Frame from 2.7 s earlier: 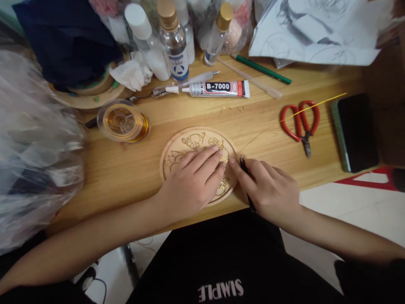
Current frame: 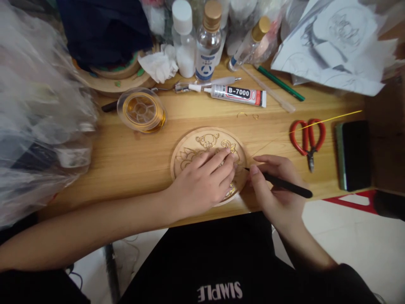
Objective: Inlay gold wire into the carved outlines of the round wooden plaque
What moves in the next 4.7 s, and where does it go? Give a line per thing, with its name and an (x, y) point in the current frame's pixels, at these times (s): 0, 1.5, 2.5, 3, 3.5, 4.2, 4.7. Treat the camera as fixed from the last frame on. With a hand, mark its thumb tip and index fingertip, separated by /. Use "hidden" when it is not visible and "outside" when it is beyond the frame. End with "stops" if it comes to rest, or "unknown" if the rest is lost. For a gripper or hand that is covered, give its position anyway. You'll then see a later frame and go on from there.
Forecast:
black tweezers: (280, 182) (272, 177) (276, 180) (273, 180) (280, 179) (262, 198) (257, 199)
strand of gold wire: (304, 127) (295, 124) (291, 119) (301, 123) (297, 120) (302, 116) (284, 123)
right hand: (250, 169)/(254, 162) (246, 163)/(250, 157) (248, 166)/(253, 161) (247, 165)/(251, 161) (254, 165)/(259, 160) (253, 178)/(245, 163) (253, 178)/(239, 167)

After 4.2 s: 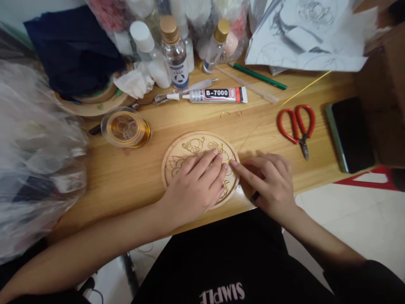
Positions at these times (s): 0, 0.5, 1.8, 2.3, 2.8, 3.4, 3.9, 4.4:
black tweezers: (256, 195) (249, 197) (291, 184) (273, 162) (266, 156) (267, 155) stops
strand of gold wire: (280, 106) (264, 116) (280, 107) (279, 112) (280, 114) (283, 121) (281, 116) (280, 116)
right hand: (246, 175)/(232, 162) (245, 175)/(228, 167) (285, 176)/(260, 151) (250, 172)/(243, 165) (246, 166)/(244, 165) (247, 165)/(244, 165) stops

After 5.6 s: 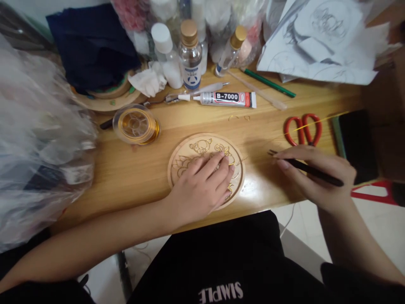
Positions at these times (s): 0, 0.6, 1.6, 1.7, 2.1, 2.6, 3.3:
black tweezers: (307, 168) (274, 160) stops
red-handled scissors: hidden (307, 133) (278, 157) (276, 155) (276, 147) stops
right hand: (276, 164)/(273, 160) (296, 136)/(304, 129) (317, 155)/(272, 142) (314, 158)/(269, 144) (288, 144)/(266, 146) (286, 145)/(268, 153) (278, 145)/(261, 149)

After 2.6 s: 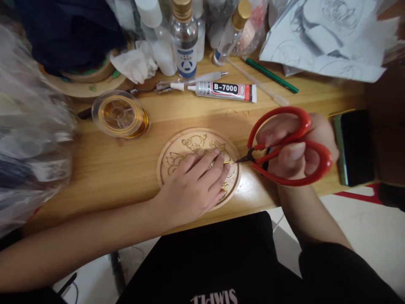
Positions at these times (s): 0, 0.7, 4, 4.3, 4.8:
red-handled scissors: (281, 149) (281, 148) hidden (327, 113) (325, 108)
right hand: (293, 145)/(269, 152) (282, 144)/(260, 147) unknown

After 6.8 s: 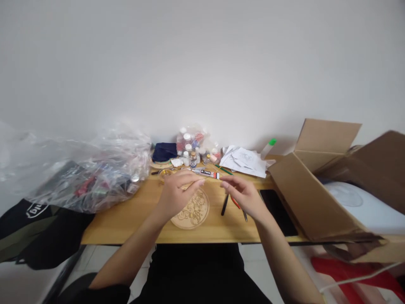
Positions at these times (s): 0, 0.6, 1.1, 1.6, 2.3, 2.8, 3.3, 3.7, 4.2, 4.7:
strand of gold wire: hidden (214, 171) (219, 171) (219, 174) (229, 174) (228, 176) (228, 174) (225, 179) hidden hidden
left hand: (203, 180)/(205, 184) (210, 176)/(209, 187) (203, 180)/(202, 189) (214, 188)/(215, 181) (216, 187)/(211, 198) (208, 188)/(203, 198) (211, 187)/(203, 199) (207, 189)/(198, 200) unknown
right hand: (222, 183)/(220, 182) (222, 160)/(223, 164) (236, 160)/(235, 164) (229, 168)/(230, 170) (242, 166)/(243, 167) (246, 165)/(241, 169) (217, 179)/(217, 183) (240, 170)/(241, 177) (245, 181)/(245, 186) (238, 199)/(240, 198)

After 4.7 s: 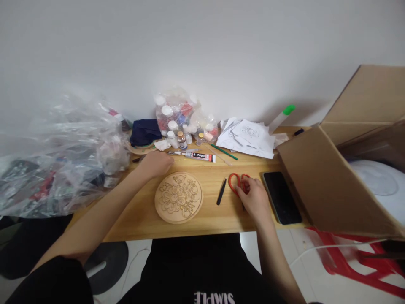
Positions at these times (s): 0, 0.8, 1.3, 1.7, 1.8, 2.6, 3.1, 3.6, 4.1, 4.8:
round carved wooden plaque: (178, 197) (176, 207) (180, 207) (185, 205) stops
black tweezers: (221, 192) (221, 192) (221, 192) (221, 192) (221, 192) (221, 192) (222, 195) (221, 192) (212, 189) (211, 188)
left hand: (171, 164)/(168, 164) (164, 190)/(171, 183) (162, 195)/(171, 184) (169, 193)/(174, 186) (168, 193)/(174, 186) (169, 195)/(172, 192) (171, 192)/(173, 191) (188, 182)/(191, 183) (192, 176)/(195, 177) (191, 176)/(195, 178)
right hand: (237, 186)/(239, 183) (203, 160)/(205, 152) (197, 159)/(197, 153) (202, 159)/(197, 154) (202, 159)/(197, 154) (222, 174)/(221, 174) (221, 188)/(214, 185) (208, 187)/(210, 184) (202, 186)/(202, 187) (201, 184)/(202, 187)

